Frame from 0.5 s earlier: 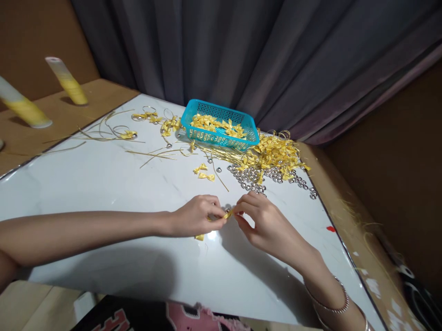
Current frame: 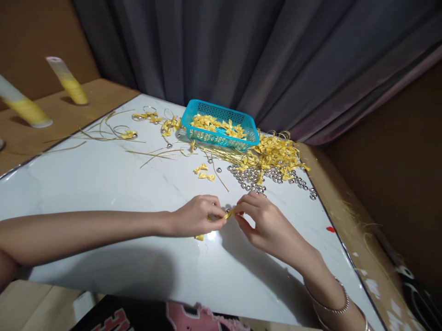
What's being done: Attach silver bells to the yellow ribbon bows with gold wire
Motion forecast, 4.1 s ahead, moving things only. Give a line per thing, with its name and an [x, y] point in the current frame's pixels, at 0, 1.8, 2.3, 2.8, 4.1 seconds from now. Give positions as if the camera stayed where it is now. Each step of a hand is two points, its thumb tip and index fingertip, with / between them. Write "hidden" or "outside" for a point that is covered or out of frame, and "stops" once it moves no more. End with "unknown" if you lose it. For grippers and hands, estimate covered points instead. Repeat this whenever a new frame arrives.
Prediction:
yellow ribbon bow with silver bell: [229, 213] hidden hidden [224, 197] [225, 198]
left hand: [225, 220]/[225, 226] [225, 218]/[226, 217] unknown

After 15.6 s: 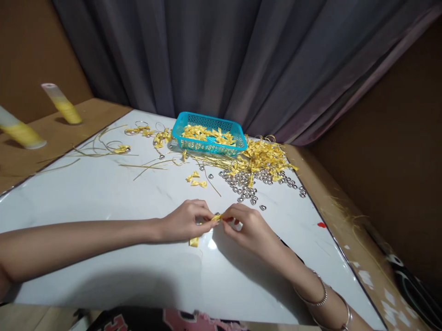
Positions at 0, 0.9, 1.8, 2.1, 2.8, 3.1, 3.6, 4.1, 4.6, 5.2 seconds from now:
yellow ribbon bow with silver bell: [217, 217] [218, 223] [216, 214] [216, 212] [217, 210] [217, 207] [216, 204] stops
left hand: [216, 221]/[214, 229] [217, 227]/[218, 232] [216, 217]/[213, 226] [216, 215]/[211, 225] [216, 213]/[213, 222] [215, 211]/[214, 218] [215, 208]/[213, 217] [214, 206]/[210, 216] stops
right hand: [226, 222]/[221, 225] [227, 227]/[224, 229] [224, 224]/[220, 225] [220, 221]/[218, 225] [217, 220]/[217, 230] [218, 218]/[216, 230] [210, 214]/[209, 227] [216, 216]/[208, 220] [216, 214]/[215, 216] [216, 213]/[218, 218]

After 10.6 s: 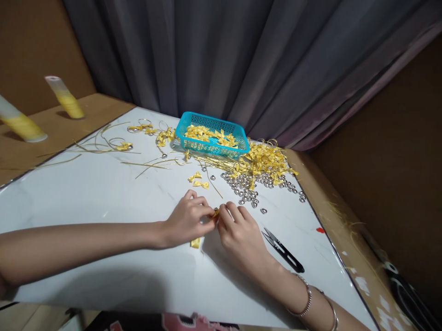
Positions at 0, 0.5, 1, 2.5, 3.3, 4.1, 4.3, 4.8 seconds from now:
yellow ribbon bow with silver bell: [216, 212] [219, 218] [221, 215] [214, 219] [218, 223] [219, 216] stops
left hand: [215, 214]/[211, 223] [218, 223]/[211, 232] [214, 220]/[209, 230] [215, 221]/[210, 230] [215, 228]/[213, 236] [221, 221]/[213, 231] stops
right hand: [221, 220]/[218, 224] [230, 222]/[230, 232] [230, 217]/[227, 222] [222, 224]/[221, 234] [228, 226]/[223, 235] [229, 221]/[224, 229] [230, 221]/[226, 230] [229, 220]/[229, 230]

